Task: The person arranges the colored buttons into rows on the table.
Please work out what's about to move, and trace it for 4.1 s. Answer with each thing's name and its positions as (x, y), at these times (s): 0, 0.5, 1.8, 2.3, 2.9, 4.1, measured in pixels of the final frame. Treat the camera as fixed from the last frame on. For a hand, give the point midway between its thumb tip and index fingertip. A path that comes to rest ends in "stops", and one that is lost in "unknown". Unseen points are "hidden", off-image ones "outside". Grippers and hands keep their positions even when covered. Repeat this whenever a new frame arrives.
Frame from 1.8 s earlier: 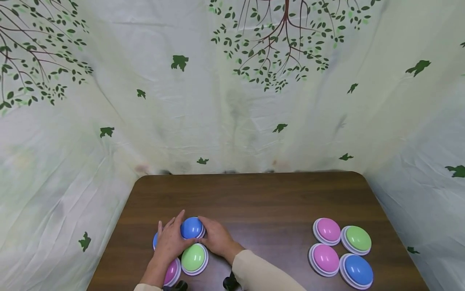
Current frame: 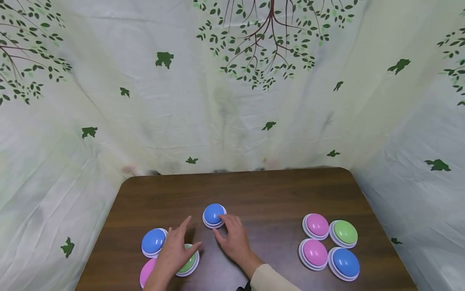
green dome button: (187, 259) (184, 259) (192, 251) (221, 245) (246, 234) (252, 212)
left hand: (189, 230) (175, 258) (182, 250) (208, 243) (232, 233) (238, 214)
right hand: (210, 223) (183, 260) (188, 249) (216, 243) (242, 233) (249, 211)

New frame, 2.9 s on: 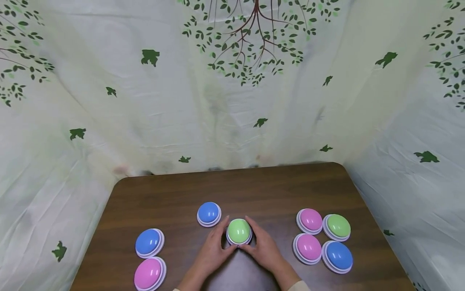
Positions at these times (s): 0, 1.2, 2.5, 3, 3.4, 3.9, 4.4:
green dome button: (239, 232) (245, 210) (241, 210) stops
left hand: (226, 231) (232, 212) (231, 214) (230, 214) (230, 214) (233, 221) (259, 253)
right hand: (236, 231) (242, 209) (238, 211) (237, 211) (237, 210) (243, 220) (275, 265)

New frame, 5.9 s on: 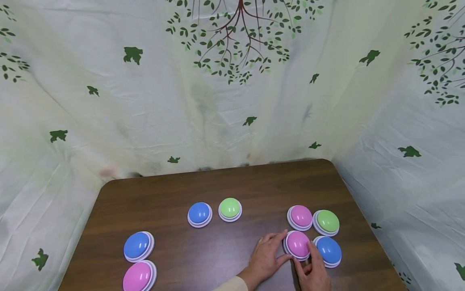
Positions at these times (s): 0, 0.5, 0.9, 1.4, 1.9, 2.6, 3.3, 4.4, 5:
pink dome button: (297, 245) (296, 245) (296, 245) (280, 232) (266, 210) (262, 206) stops
left hand: (283, 243) (281, 243) (281, 244) (266, 234) (255, 214) (250, 210) (248, 212) (249, 213) (277, 227)
right hand: (294, 251) (293, 251) (293, 250) (277, 237) (263, 214) (259, 209) (258, 209) (260, 212) (288, 229)

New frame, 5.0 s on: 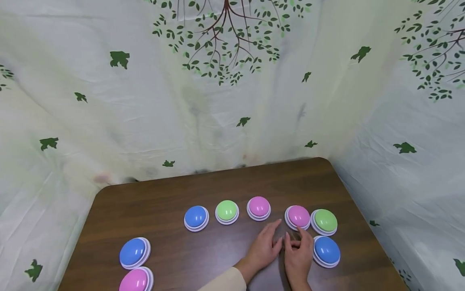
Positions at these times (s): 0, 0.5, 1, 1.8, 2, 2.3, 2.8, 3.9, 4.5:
pink dome button: (298, 217) (298, 215) (294, 206) stops
left hand: (274, 229) (283, 223) (281, 217) (275, 229) (272, 235) (264, 255) (192, 282) outside outside
right hand: (285, 230) (294, 221) (290, 211) (285, 221) (279, 233) (271, 249) (207, 282) (132, 284) (133, 285)

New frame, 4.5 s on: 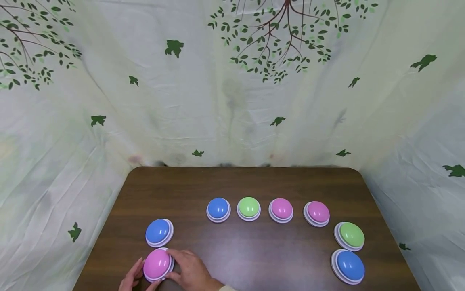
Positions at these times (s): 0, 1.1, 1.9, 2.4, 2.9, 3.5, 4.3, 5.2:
pink dome button: (158, 264) (206, 250) (216, 247) stops
left hand: (144, 269) (193, 254) (203, 250) (202, 249) (182, 256) (143, 250) (145, 236) (145, 238)
right hand: (160, 262) (207, 251) (216, 250) (215, 250) (190, 270) (168, 256) (160, 232) (159, 233)

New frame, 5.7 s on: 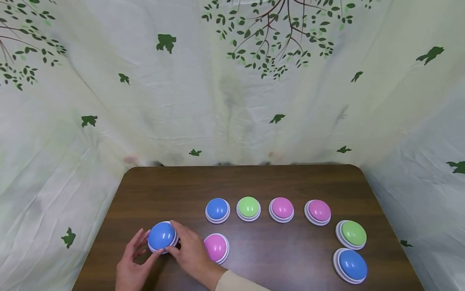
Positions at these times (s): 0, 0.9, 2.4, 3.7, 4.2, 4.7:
blue dome button: (163, 237) (226, 238) (251, 246) stops
left hand: (146, 239) (212, 239) (240, 245) (317, 274) (332, 265) (330, 262)
right hand: (162, 234) (228, 239) (252, 250) (352, 279) (351, 271) (347, 271)

